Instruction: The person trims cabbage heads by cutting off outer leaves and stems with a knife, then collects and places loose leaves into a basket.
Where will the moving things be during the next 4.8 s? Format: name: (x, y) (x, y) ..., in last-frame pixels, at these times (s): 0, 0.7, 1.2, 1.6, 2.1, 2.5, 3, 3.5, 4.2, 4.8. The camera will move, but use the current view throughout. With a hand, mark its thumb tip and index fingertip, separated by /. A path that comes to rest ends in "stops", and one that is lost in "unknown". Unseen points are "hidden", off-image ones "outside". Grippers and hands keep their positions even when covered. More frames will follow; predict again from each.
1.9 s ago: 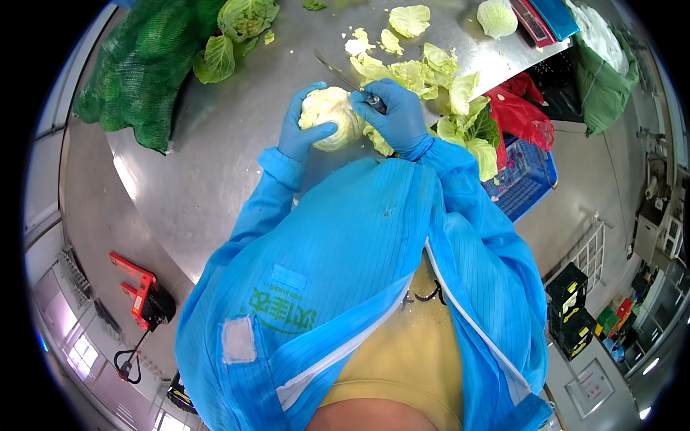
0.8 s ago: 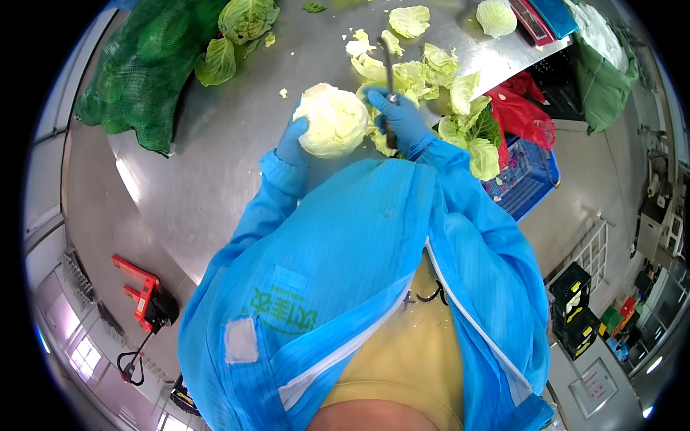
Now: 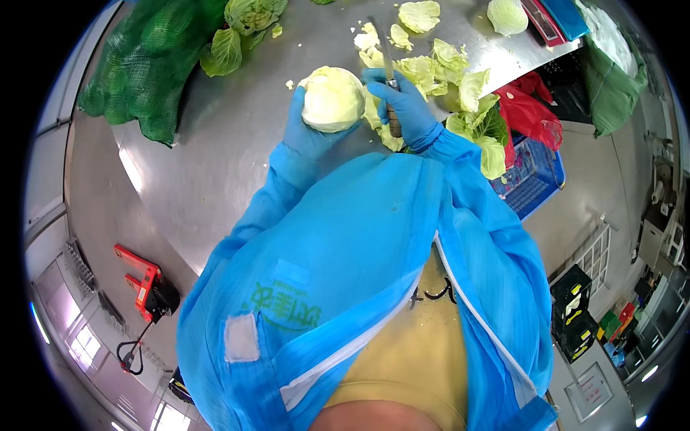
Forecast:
pale peeled cabbage head: (332, 99) (329, 109) (329, 109) (328, 105) (330, 107) (332, 105) (330, 109) (339, 112) (345, 127) (339, 127)
knife with dark handle: (389, 78) (350, 101) (343, 105) (345, 102) (345, 102) (354, 100) (332, 98) (329, 80) (320, 84) (375, 64)
left hand: (296, 86)/(334, 80) (351, 131)/(305, 91) (352, 129)/(305, 94) (347, 113)/(321, 85) (357, 122)/(312, 92) (358, 123)/(307, 91) (326, 113)/(330, 87) (356, 129)/(328, 94) (350, 153)/(335, 114) (348, 152)/(329, 112)
right hand: (370, 89)/(364, 81) (358, 113)/(356, 88) (353, 117)/(354, 91) (352, 114)/(354, 90) (351, 111)/(352, 86) (354, 109)/(358, 86) (352, 103)/(348, 74) (357, 84)/(346, 71) (350, 80)/(339, 67) (371, 77)/(369, 54)

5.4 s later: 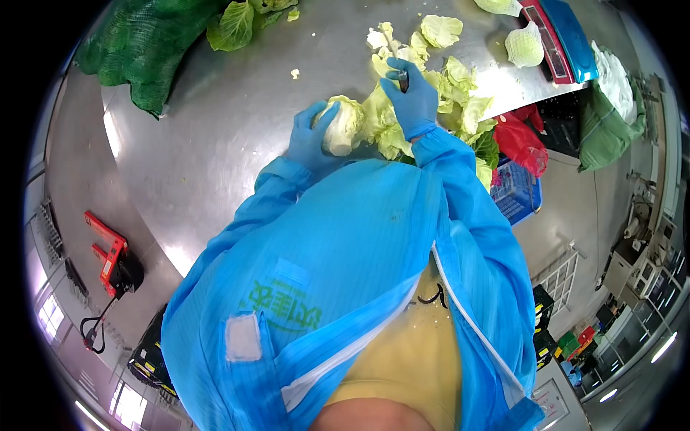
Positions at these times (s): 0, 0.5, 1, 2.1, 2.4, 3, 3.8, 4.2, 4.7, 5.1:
pale peeled cabbage head: (342, 125) (340, 129) (340, 128) (337, 117) (336, 118) (337, 134) (333, 105) (351, 115) (337, 101) (336, 96)
knife with dark handle: (397, 67) (350, 103) (346, 111) (335, 95) (347, 89) (364, 84) (416, 59) (389, 63) (400, 78) (381, 85)
left hand: (350, 153)/(336, 107) (347, 152)/(339, 108) (350, 150)/(346, 108) (336, 144)/(329, 97) (335, 146)/(331, 94) (338, 153)/(330, 118) (305, 107)/(341, 93) (336, 141)/(337, 72) (340, 123)/(324, 74) (362, 126)/(304, 74)
right hand: (378, 82)/(386, 74) (359, 124)/(359, 107) (359, 117)/(365, 108) (349, 112)/(349, 98) (353, 106)/(356, 98) (349, 92)/(362, 94) (395, 86)/(399, 75) (386, 90)/(361, 101) (371, 115)/(378, 87) (364, 113)/(378, 98)

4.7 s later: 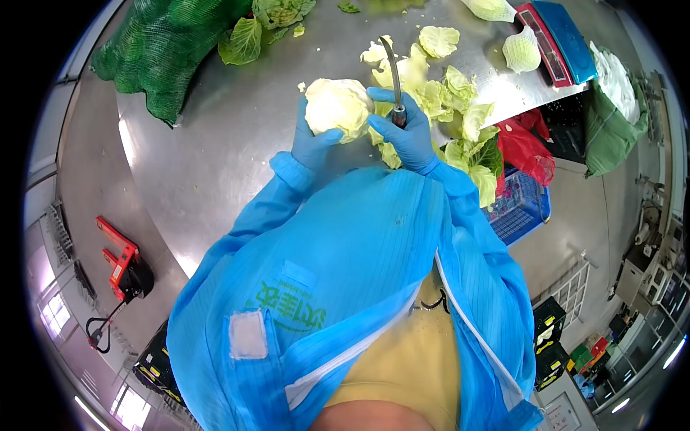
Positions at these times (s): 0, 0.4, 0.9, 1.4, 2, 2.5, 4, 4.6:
pale peeled cabbage head: (337, 110) (336, 105) (347, 102) (350, 104) (352, 102) (353, 110) (342, 142) (341, 144)
knife with dark handle: (396, 86) (378, 93) (398, 89) (405, 90) (416, 100) (389, 99) (358, 109) (356, 117)
left hand: (339, 130)/(325, 85) (361, 133)/(306, 85) (372, 130)/(319, 78) (371, 128)/(325, 80) (366, 123)/(328, 79) (358, 124)/(335, 90) (338, 137)/(326, 115) (338, 137)/(331, 117)
right hand: (369, 122)/(375, 95) (362, 120)/(376, 106) (380, 109)/(389, 104) (384, 106)/(390, 110) (398, 111)/(402, 96) (384, 120)/(388, 111) (355, 133)/(358, 121) (351, 133)/(352, 123)

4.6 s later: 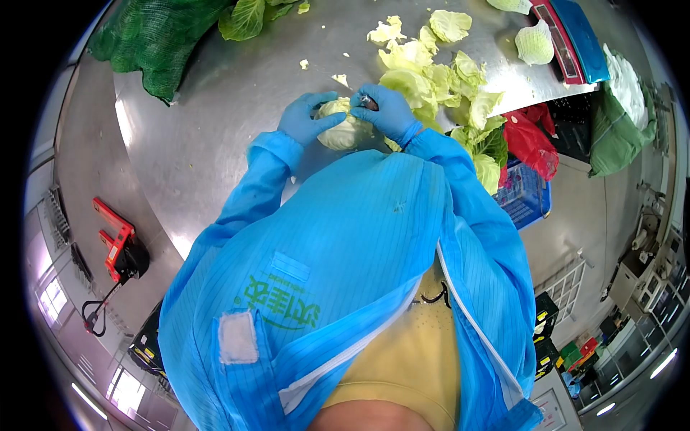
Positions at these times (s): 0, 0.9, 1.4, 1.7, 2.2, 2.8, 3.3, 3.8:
knife with dark handle: (360, 97) (385, 94) (340, 99) (333, 98) (327, 105) (401, 89) (342, 106) (394, 88)
right hand: (354, 113)/(355, 103) (375, 103)/(378, 95) (360, 106)/(358, 98) (358, 103)/(357, 98) (357, 103)/(355, 97) (388, 99)/(390, 90) (369, 109)/(358, 102) (387, 104)/(393, 90)

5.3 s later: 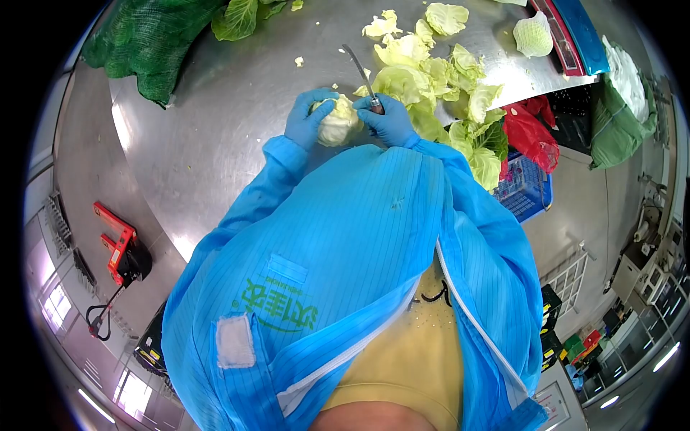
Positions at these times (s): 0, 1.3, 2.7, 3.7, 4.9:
knife with dark handle: (365, 81) (345, 96) (363, 92) (368, 87) (329, 96)
right hand: (358, 113)/(358, 111) (353, 113)/(362, 108) (363, 110)/(362, 99) (366, 104)/(369, 96) (348, 113)/(351, 109)

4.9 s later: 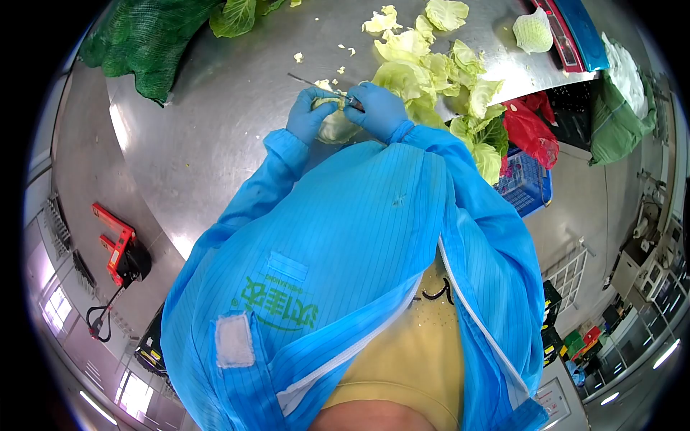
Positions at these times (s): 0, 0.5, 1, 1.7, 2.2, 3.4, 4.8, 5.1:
pale peeled cabbage head: (337, 119) (337, 117) (334, 114) (339, 105) (363, 114) (381, 91) stops
knife with dark handle: (329, 92) (379, 86) (343, 90) (394, 66) (376, 105) (439, 81) (393, 88) (459, 83)
left hand: (332, 106)/(330, 95) (329, 105)/(327, 93) (344, 129)/(318, 80) (310, 97)/(336, 85) (342, 120)/(376, 84) (386, 134)/(384, 55) (391, 118)/(395, 64) (389, 121)/(386, 63)
right hand: (348, 108)/(351, 104) (369, 93)/(372, 87) (347, 117)/(349, 100) (386, 90)/(393, 75) (405, 122)/(420, 119) (418, 109)/(433, 80) (391, 107)/(414, 89) (435, 85)/(448, 75)

